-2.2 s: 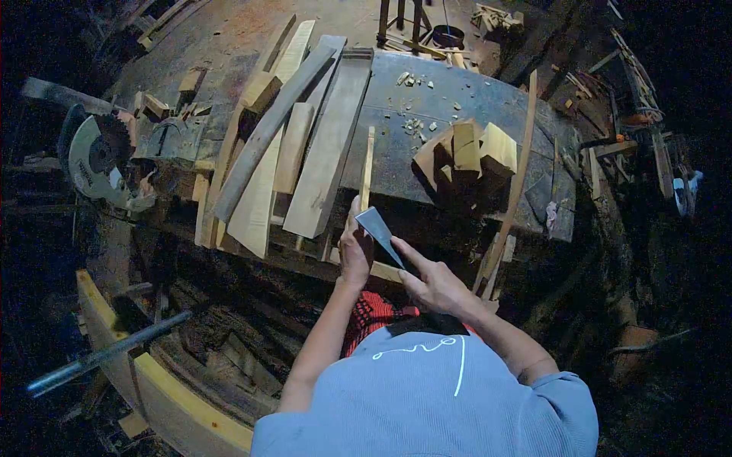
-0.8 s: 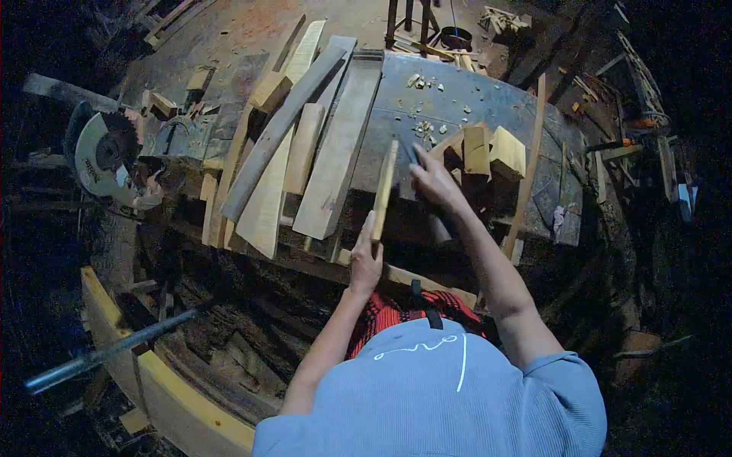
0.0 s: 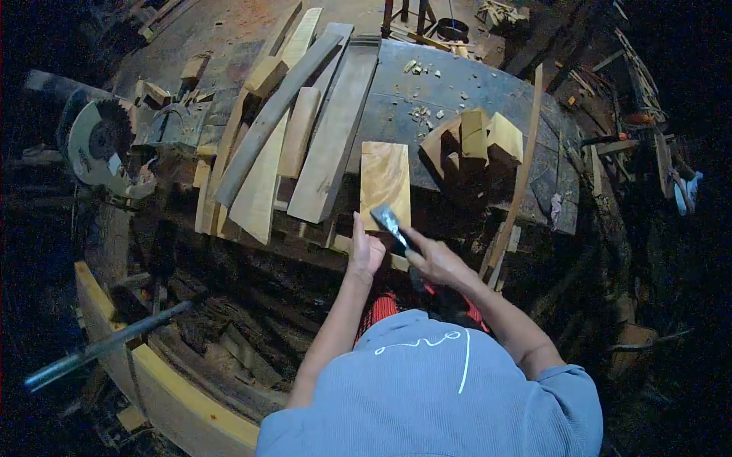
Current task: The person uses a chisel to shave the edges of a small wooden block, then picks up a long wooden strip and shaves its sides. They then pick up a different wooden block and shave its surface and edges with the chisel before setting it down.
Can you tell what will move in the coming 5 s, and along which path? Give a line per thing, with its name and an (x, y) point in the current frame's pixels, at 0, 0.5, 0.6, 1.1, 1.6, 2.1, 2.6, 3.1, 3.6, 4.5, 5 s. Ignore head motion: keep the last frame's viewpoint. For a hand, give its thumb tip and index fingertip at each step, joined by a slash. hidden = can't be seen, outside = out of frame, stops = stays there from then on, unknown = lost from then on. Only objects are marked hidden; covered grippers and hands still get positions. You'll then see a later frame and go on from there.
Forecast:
wide-bladed chisel: (404, 242) (404, 204) (400, 175) (430, 260) (398, 208) (389, 180) (399, 185) (420, 209) (385, 200) (392, 171) (408, 174)
flat rectangular wooden board: (384, 186) (389, 193) (388, 193) (389, 191) (382, 188) (377, 184) (381, 187) (372, 139) (336, 110) (358, 144) (359, 161)
left hand: (354, 212)/(379, 205) (366, 221)/(385, 215) (365, 220)/(384, 215) (376, 204)/(380, 205) (370, 201)/(379, 205) (365, 199)/(371, 205) (367, 201)/(372, 205) (357, 149)/(354, 139) (315, 131)/(317, 117) (331, 161)/(338, 145) (328, 173)/(337, 157)
right hand: (408, 253)/(403, 225) (402, 209)/(400, 187) (399, 181)/(398, 163) (433, 278)/(435, 244) (395, 219)/(405, 196) (384, 186)/(398, 169) (393, 191)/(405, 173) (414, 231)/(425, 199) (383, 226)/(392, 189) (385, 195)/(398, 166) (400, 189)/(411, 158)

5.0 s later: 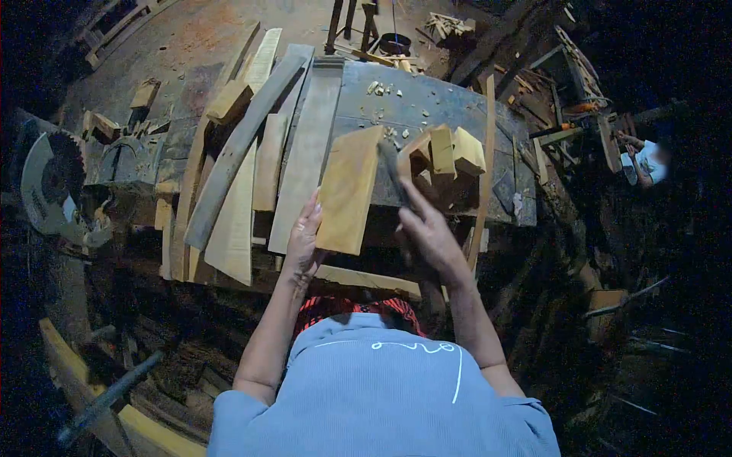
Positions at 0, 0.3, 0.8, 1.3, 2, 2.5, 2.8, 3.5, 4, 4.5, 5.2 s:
wide-bladed chisel: (404, 199) (395, 202) (401, 206) (369, 243) (359, 268) (366, 235) (363, 241) (375, 221) (358, 261) (358, 243) (368, 244)
flat rectangular wooden board: (349, 190) (345, 198) (348, 201) (380, 200) (337, 162) (346, 172) (346, 174) (341, 195) (285, 158) (309, 156) (331, 169)
left hand: (320, 205)/(323, 187) (322, 215)/(327, 199) (323, 220)/(329, 203) (348, 210)/(363, 209) (339, 188)/(363, 197) (362, 215)/(374, 210) (347, 220)/(368, 213) (348, 205)/(367, 189) (244, 155)/(301, 130) (264, 146)/(327, 129) (288, 157)/(348, 145)
right hand: (401, 215)/(403, 183) (396, 217)/(396, 190) (398, 221)/(403, 188) (375, 270)/(373, 227) (369, 294)/(361, 255) (373, 265)/(368, 227) (375, 263)/(369, 223) (376, 239)/(378, 198) (364, 286)/(360, 243) (364, 271)/(363, 229) (374, 270)/(373, 229)

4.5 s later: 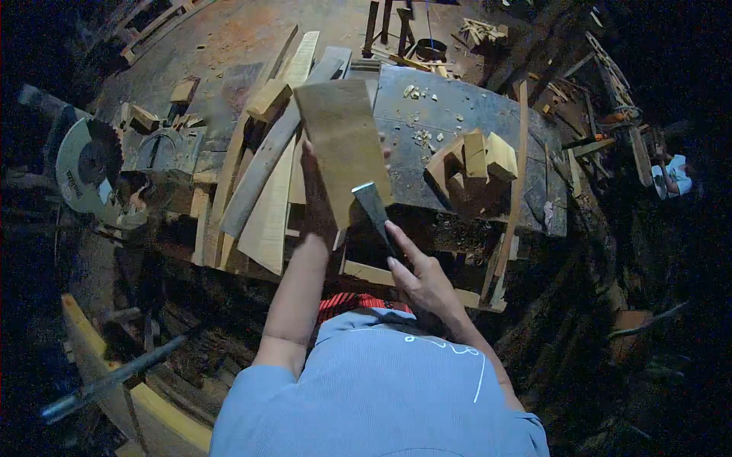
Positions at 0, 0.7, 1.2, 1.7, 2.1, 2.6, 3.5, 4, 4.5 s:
wide-bladed chisel: (388, 236) (397, 239) (415, 212) (405, 233) (448, 206) (427, 259) (428, 247) (427, 249) (444, 228)
flat rectangular wooden board: (344, 151) (369, 161) (391, 182) (392, 188) (396, 202) (372, 161) (389, 181) (398, 201) (415, 228)
left hand: (302, 139)/(363, 126) (325, 149)/(382, 142) (352, 168)/(406, 165) (357, 172)/(401, 175) (350, 182)/(399, 181) (323, 140)/(361, 132) (351, 160)/(374, 157) (379, 186)/(380, 181) (392, 211)/(394, 204)
right hand: (392, 264)/(393, 224) (401, 264)/(403, 225) (415, 237)/(418, 200) (407, 253)/(413, 212) (447, 223)/(450, 191) (429, 285)/(435, 247) (429, 269)/(436, 234) (431, 265)/(437, 230) (443, 244)/(448, 212)

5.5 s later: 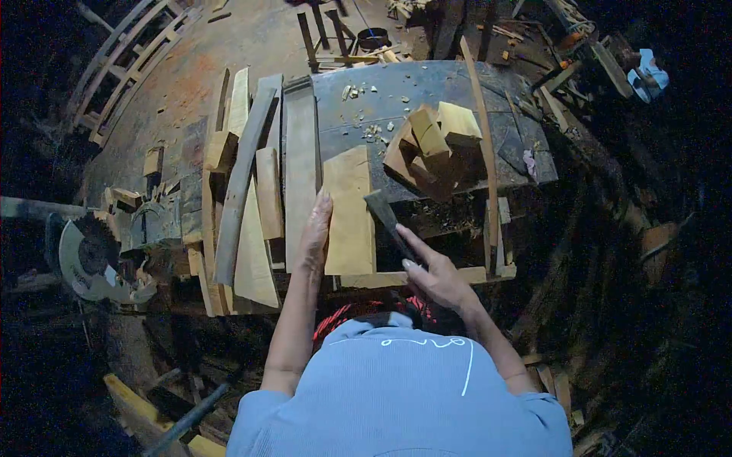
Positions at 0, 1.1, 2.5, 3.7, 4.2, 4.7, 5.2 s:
wide-bladed chisel: (399, 240) (496, 199) (417, 250) (375, 252) (385, 238) (413, 172) (375, 255)
flat rectangular wooden board: (348, 211) (439, 212) (464, 118) stops
narrow thick wooden block: (270, 193) (270, 193) (266, 188) (324, 156) (351, 185) (379, 234) (307, 175)
left hand: (327, 196)/(337, 188) (442, 177)/(439, 169) (282, 202)/(258, 197) (304, 173)/(319, 163) (331, 197)/(342, 186) (356, 237)/(368, 226) (298, 178)/(320, 180)
right hand: (406, 267)/(403, 230) (495, 218)/(497, 186) (421, 272)/(417, 239) (382, 279)/(380, 238) (392, 265)/(389, 227) (412, 192)/(415, 163) (388, 285)/(380, 247)

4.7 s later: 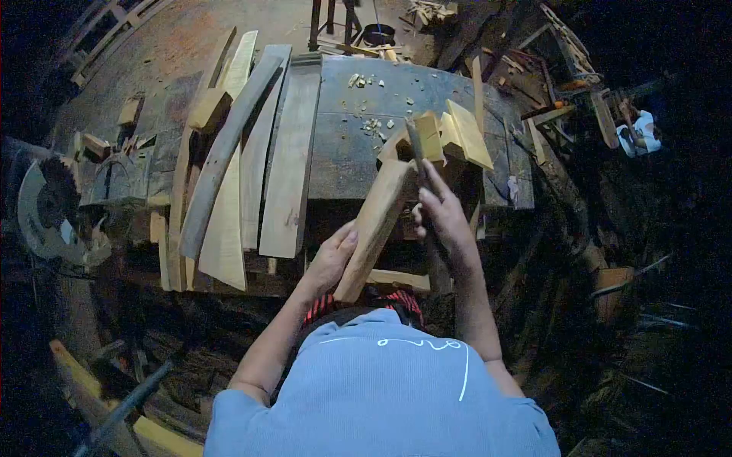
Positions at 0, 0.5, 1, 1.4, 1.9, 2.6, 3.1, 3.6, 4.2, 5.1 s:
wide-bladed chisel: (422, 175) (372, 250) (365, 243) (372, 232) (369, 233) (373, 242) (370, 238) (371, 236) (368, 241) (402, 195)
narrow thick wooden block: (374, 230) (304, 155) (307, 152) (329, 170) (329, 184) (282, 156) (309, 155) (322, 167) (327, 169) (348, 211)
left hand: (352, 229)/(361, 219) (301, 156)/(319, 162) (301, 153)/(328, 153) (318, 177)/(340, 174) (323, 190)/(344, 184) (275, 153)/(309, 155) (293, 155)/(319, 153) (310, 167)/(329, 161) (314, 164)/(326, 156) (331, 206)/(356, 202)
right hand: (420, 194)/(424, 166) (383, 283)/(378, 243) (374, 272)/(371, 232) (377, 263)/(373, 223) (377, 262)/(370, 222) (386, 273)/(380, 232) (378, 266)/(376, 225) (380, 264)/(377, 224) (374, 265)/(373, 226) (403, 211)/(406, 176)

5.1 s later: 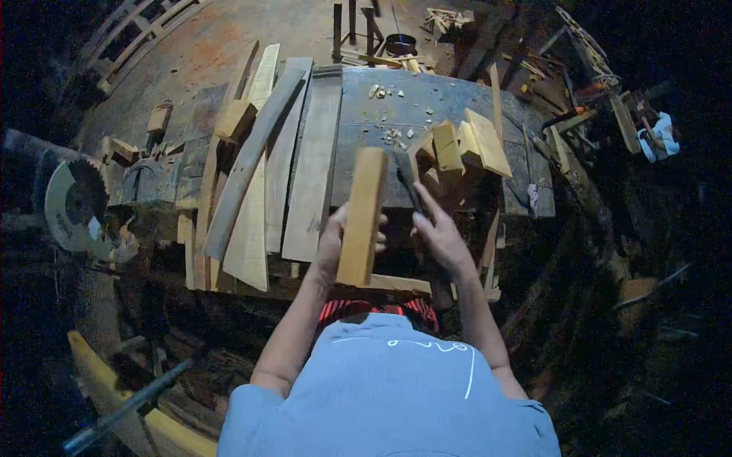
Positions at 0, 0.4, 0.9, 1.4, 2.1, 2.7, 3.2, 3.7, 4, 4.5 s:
wide-bladed chisel: (416, 202) (385, 266) (391, 252) (387, 252) (382, 253) (386, 249) (386, 247) (429, 236) (424, 206) (397, 202)
narrow thick wooden block: (361, 216) (340, 161) (357, 167) (353, 175) (347, 180) (355, 190) (359, 192) (340, 190) (365, 216) (361, 227)
left hand: (349, 212)/(373, 209) (320, 156)/(345, 163) (324, 156)/(352, 161) (331, 168)/(355, 169) (330, 173)/(350, 177) (340, 176)/(351, 184) (342, 186)/(353, 197) (347, 202)/(351, 181) (371, 223)/(360, 184) (325, 211)/(354, 190)
right hand: (418, 218)/(421, 183) (394, 296)/(392, 257) (397, 279)/(398, 239) (395, 278)/(394, 239) (394, 277)/(387, 239) (396, 268)/(391, 237) (394, 264)/(389, 236) (427, 238)/(422, 214) (425, 219)/(416, 192) (397, 224)/(394, 195)

